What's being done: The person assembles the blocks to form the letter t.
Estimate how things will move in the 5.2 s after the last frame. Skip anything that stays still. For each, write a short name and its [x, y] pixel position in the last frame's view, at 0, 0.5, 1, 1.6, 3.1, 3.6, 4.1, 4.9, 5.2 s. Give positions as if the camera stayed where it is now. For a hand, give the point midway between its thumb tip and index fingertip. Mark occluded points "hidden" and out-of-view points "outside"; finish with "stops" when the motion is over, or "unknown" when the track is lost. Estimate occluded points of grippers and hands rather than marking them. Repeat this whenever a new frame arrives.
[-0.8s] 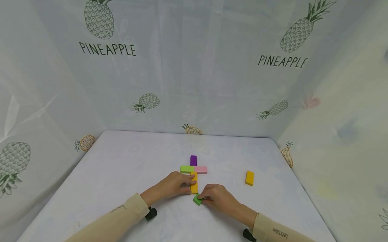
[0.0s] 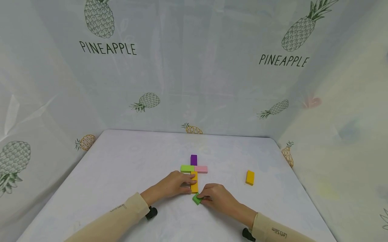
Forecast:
right hand: [199, 204] [200, 203] [200, 203] [201, 201] [249, 181] [252, 181] [253, 183] [251, 185] [248, 186]

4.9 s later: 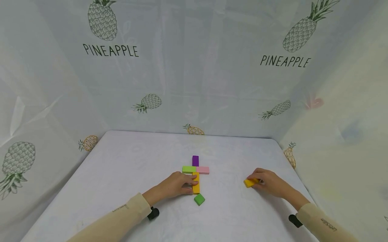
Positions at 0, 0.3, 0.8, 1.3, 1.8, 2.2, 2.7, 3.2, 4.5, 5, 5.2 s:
yellow rectangular block: [252, 182] [249, 182] [242, 187] [234, 192] [228, 196] [226, 198] [222, 199] [220, 201] [214, 204] stops
right hand: [253, 186] [250, 187] [243, 191] [234, 196] [228, 200] [225, 202] [221, 204] [218, 205] [212, 209] stops

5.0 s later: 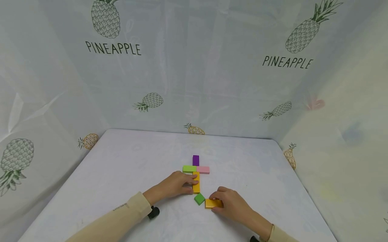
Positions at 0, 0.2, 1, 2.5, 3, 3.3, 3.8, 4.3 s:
right hand: [212, 209] [211, 209] [211, 208] [212, 209] [212, 209] [212, 209] [212, 209] [218, 204]

